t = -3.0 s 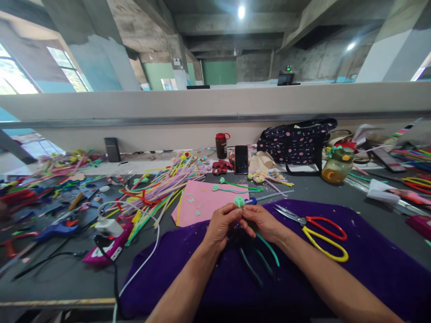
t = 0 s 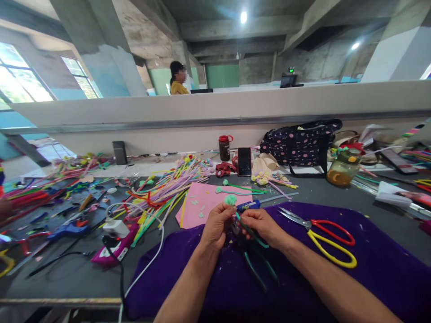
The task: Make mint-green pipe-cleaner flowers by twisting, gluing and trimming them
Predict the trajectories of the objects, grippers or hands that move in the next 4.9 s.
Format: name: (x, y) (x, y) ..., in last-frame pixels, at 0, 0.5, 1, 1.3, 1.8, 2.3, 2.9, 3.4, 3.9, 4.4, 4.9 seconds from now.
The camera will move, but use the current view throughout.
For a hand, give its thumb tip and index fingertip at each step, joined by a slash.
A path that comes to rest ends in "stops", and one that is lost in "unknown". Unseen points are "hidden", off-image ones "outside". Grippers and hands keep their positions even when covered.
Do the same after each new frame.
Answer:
mint-green pipe-cleaner flower with stem: (231, 201) (229, 200) (231, 204) (234, 197) (235, 194) (233, 198) (227, 189) (247, 209) (250, 211) (240, 200) (237, 201)
left hand: (237, 208)/(235, 212) (236, 207)/(235, 209) (239, 211)/(235, 212) (245, 219)/(244, 203) (237, 208)/(236, 212) (238, 208)/(241, 205) (228, 199)/(225, 198) (240, 213)/(243, 212) (243, 216)/(247, 212) (235, 207)/(237, 209) (236, 206)/(239, 211)
right hand: (241, 219)/(241, 227) (240, 221)/(244, 230) (241, 222)/(241, 225) (245, 214)/(246, 220) (247, 211)/(248, 218) (243, 215)/(245, 222) (246, 213)/(248, 217) (257, 201)/(255, 206) (257, 204)/(249, 206) (256, 201)/(258, 206) (250, 208)/(253, 211)

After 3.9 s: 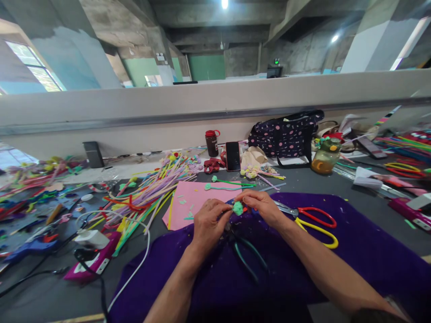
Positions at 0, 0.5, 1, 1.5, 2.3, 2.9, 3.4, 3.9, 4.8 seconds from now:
mint-green pipe-cleaner flower with stem: (238, 208) (227, 198) (225, 198) (232, 199) (252, 224) (231, 199) (221, 194) (225, 193) (226, 203)
left hand: (231, 213)/(235, 209) (223, 205)/(225, 207) (224, 203)/(227, 209) (233, 212)/(233, 204) (243, 232)/(246, 215) (225, 206)/(226, 200) (225, 207)/(221, 202) (229, 206)/(225, 198) (229, 211)/(228, 212)
right hand: (244, 200)/(236, 202) (244, 197)/(246, 201) (238, 204)/(241, 207) (235, 206)/(233, 208) (239, 208)/(238, 212) (238, 208)/(240, 209) (238, 209)/(239, 209) (229, 215)/(233, 220) (234, 211)/(235, 216)

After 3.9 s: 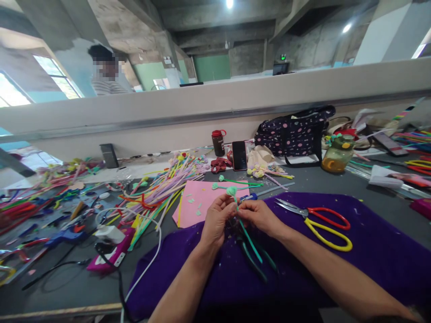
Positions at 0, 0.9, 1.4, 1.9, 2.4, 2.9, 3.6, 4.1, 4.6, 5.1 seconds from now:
mint-green pipe-cleaner flower with stem: (232, 192) (233, 202) (234, 202) (225, 197) (212, 192) (208, 192) (211, 191) (215, 191) (223, 192) (222, 196)
scissors with red and yellow handles: (308, 215) (308, 215) (308, 215) (308, 215) (309, 216) (319, 220) (247, 183) (243, 189) (241, 188) (238, 190)
left hand: (237, 205)/(232, 196) (236, 209)/(235, 210) (237, 210)/(235, 212) (230, 205)/(227, 207) (216, 200)/(219, 201) (209, 200)/(215, 200) (214, 201)/(218, 198) (220, 200)/(224, 199) (228, 203)/(230, 200) (228, 203)/(228, 205)
right hand: (236, 213)/(240, 218) (241, 209)/(243, 214) (242, 208)/(242, 210) (308, 204)/(309, 208) (324, 228)/(315, 212) (333, 229)/(327, 214) (238, 200)/(241, 186) (234, 205)/(238, 200) (231, 206)/(234, 198) (231, 212)/(231, 202)

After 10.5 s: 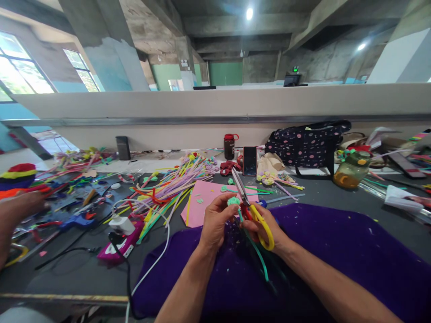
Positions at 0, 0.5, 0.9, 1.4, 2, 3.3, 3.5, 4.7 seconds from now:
mint-green pipe-cleaner flower with stem: (234, 203) (241, 203) (236, 202) (225, 200) (233, 204) (227, 206) (226, 206) (226, 202)
scissors with red and yellow handles: (247, 203) (249, 202) (250, 199) (253, 214) (250, 223) (252, 224) (254, 223) (252, 219)
left hand: (238, 206)/(235, 196) (244, 212)/(242, 198) (241, 209)/(238, 200) (232, 204)/(230, 192) (239, 210)/(238, 198) (234, 211)/(235, 198) (233, 210)/(234, 197) (235, 206)/(231, 197)
right hand: (242, 224)/(242, 210) (243, 223)/(243, 209) (246, 216)/(245, 202) (248, 232)/(248, 203) (252, 236)/(249, 207) (250, 241)/(247, 212) (252, 239)/(249, 211) (251, 232)/(251, 207)

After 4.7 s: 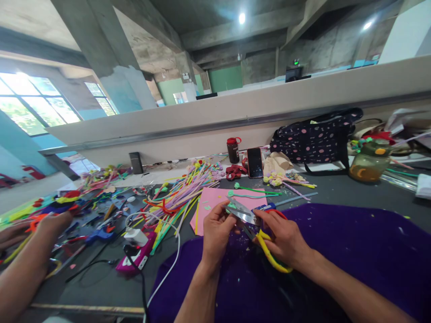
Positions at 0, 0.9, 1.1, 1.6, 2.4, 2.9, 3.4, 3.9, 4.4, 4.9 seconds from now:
mint-green pipe-cleaner flower with stem: (230, 209) (227, 209) (231, 207) (227, 208) (275, 197) (250, 198) (256, 203) (251, 200) (244, 198) (247, 201)
scissors with red and yellow handles: (259, 224) (259, 223) (264, 222) (270, 208) (288, 195) (309, 172) (289, 186) (283, 196) (282, 210) (279, 215)
left hand: (238, 213)/(235, 203) (236, 213)/(235, 204) (235, 212)/(234, 199) (230, 211)/(229, 202) (267, 194)/(280, 193) (249, 198)/(254, 193) (256, 210)/(259, 195) (253, 203)/(251, 194) (245, 200)/(245, 192) (247, 203)/(247, 196)
right hand: (258, 238)/(256, 213) (262, 236)/(256, 212) (263, 234)/(259, 211) (267, 225)/(263, 204) (281, 213)/(275, 196) (301, 186)/(299, 171) (283, 199)/(283, 184) (280, 208)/(280, 192) (279, 219)/(276, 203) (276, 222)/(271, 207)

